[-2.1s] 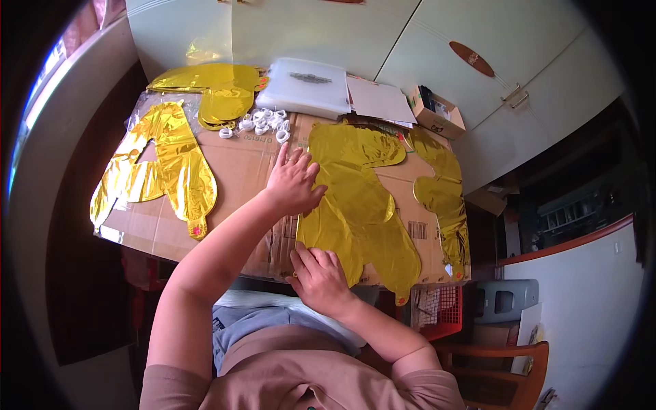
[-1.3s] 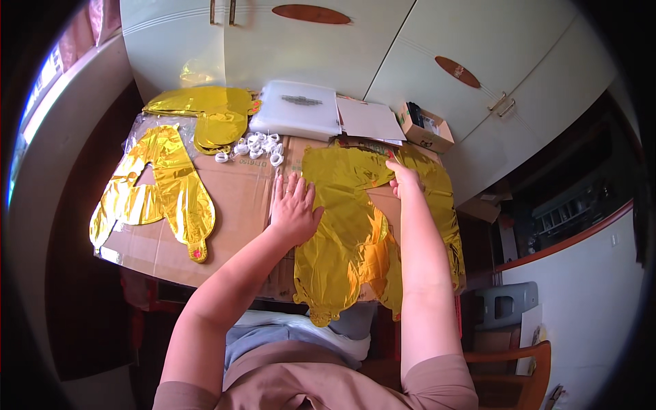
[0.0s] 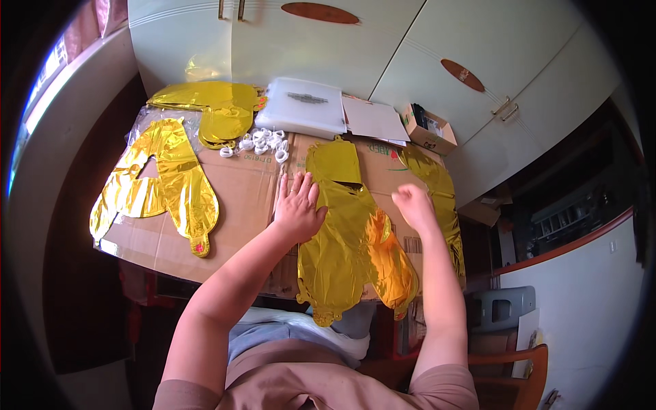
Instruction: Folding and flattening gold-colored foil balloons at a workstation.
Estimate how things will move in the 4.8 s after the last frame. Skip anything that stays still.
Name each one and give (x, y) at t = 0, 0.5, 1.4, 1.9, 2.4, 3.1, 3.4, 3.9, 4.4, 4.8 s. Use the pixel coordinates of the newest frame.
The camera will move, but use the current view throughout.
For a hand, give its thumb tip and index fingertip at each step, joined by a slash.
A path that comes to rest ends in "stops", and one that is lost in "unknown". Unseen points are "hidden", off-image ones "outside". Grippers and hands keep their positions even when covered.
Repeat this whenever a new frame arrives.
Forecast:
right hand: (394, 195)/(401, 191) (401, 271)/(408, 269) (365, 226)/(363, 223) (356, 213)/(362, 190) (344, 212)/(340, 200) (358, 195)/(358, 177) (359, 194)/(356, 172) (365, 201)/(362, 182) (357, 176)/(357, 161) (360, 173)/(359, 160)

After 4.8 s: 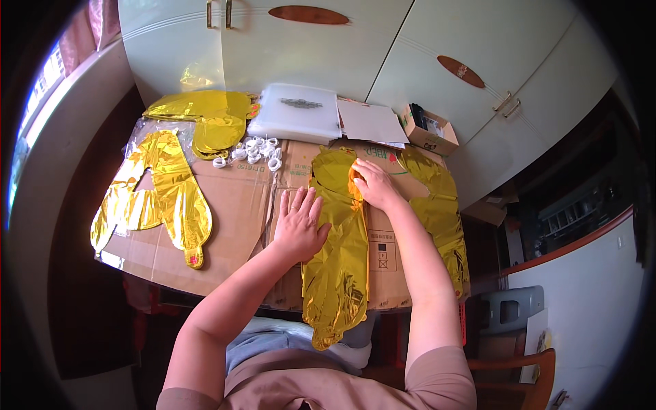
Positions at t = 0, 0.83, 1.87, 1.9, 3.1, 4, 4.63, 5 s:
right hand: (356, 179)/(355, 165) (358, 216)/(359, 196) (357, 217)/(358, 197) (357, 217)/(359, 196) (354, 219)/(356, 197) (358, 217)/(373, 182) (362, 224)/(366, 204) (362, 226)/(365, 205)

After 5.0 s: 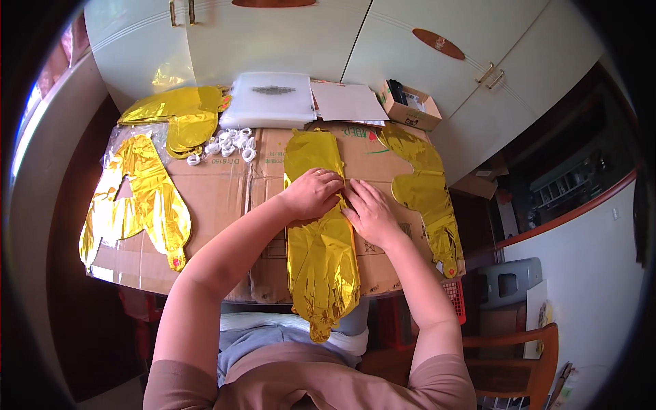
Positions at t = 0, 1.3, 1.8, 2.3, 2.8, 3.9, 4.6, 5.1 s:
gold foil letter balloon: (321, 232) (320, 233) (320, 233) (320, 233) (321, 234) (324, 258) (317, 258) (317, 252)
left hand: (337, 197)/(341, 186) (338, 197)/(341, 186) (337, 197)/(342, 186) (336, 198)/(342, 187) (338, 196)/(342, 186) (327, 261)/(348, 250) (327, 276)/(356, 267) (329, 280)/(357, 268)
right hand: (345, 210)/(347, 187) (342, 306)/(332, 293) (356, 264)/(358, 238) (348, 306)/(352, 272) (342, 304)/(331, 287) (347, 333)/(340, 322) (355, 325)/(339, 310) (354, 319)/(339, 302)

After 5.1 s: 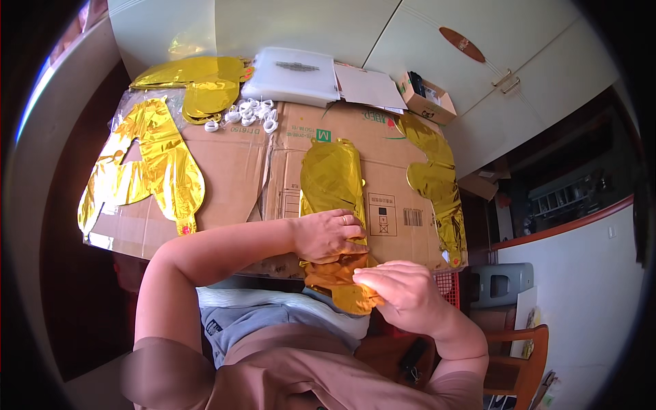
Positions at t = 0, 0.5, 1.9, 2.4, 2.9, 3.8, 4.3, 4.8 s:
gold foil letter balloon: (335, 228) (341, 203) (330, 198) (332, 193) stops
left hand: (340, 258)/(370, 248) (309, 207)/(324, 196) (305, 252)/(319, 234) (313, 243)/(322, 227) (310, 241)/(316, 221) (303, 242)/(309, 228) (305, 249)/(306, 223) (307, 222)/(312, 208)
right hand: (371, 295)/(361, 277) (366, 209)/(374, 219) (359, 163)/(363, 148) (335, 235)/(339, 202) (331, 233)/(336, 198) (351, 238)/(363, 239) (354, 232)/(366, 228) (350, 225)/(353, 204)

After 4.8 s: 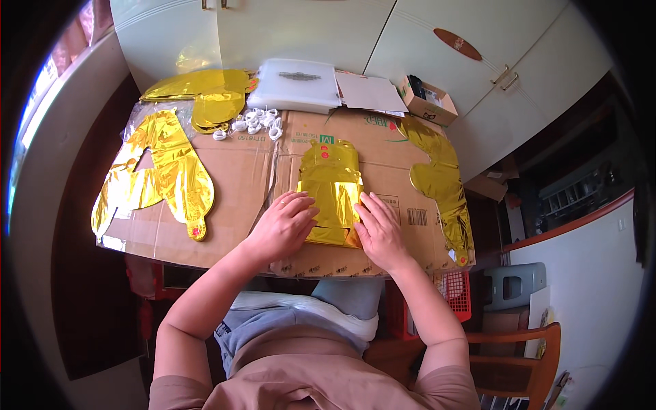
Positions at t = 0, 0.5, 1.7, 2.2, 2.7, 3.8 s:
gold foil letter balloon: (331, 194) (328, 193) (333, 243) (338, 224) (335, 223) (333, 263)
left hand: (312, 223)/(317, 209) (308, 221)/(314, 210) (299, 267)/(303, 259) (300, 230)/(295, 230) (302, 243)/(291, 206) (293, 271)/(304, 262)
right hand: (355, 226)/(357, 205) (346, 229)/(351, 196) (361, 273)/(362, 265) (361, 241)/(364, 241) (361, 241)/(361, 238) (380, 283)/(381, 276)

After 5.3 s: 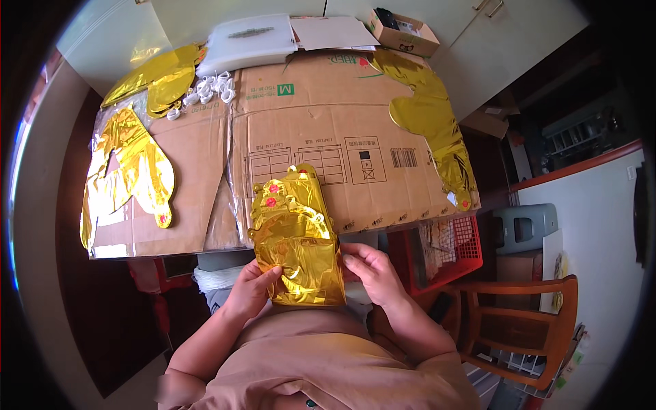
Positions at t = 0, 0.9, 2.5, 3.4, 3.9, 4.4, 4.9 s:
gold foil letter balloon: (297, 239) (297, 240) (293, 174) (293, 170) stops
left hand: (278, 268)/(286, 261) (280, 269)/(288, 260) (260, 194)/(248, 166) (298, 218)/(304, 189) (298, 218)/(305, 190) (299, 219)/(307, 192) (308, 238)/(337, 226)
right hand: (345, 256)/(336, 248) (328, 261)/(333, 272) (329, 187)/(322, 176) (335, 172)/(329, 161) (328, 163)/(324, 169) (324, 168)/(322, 163) (324, 167)/(324, 158)

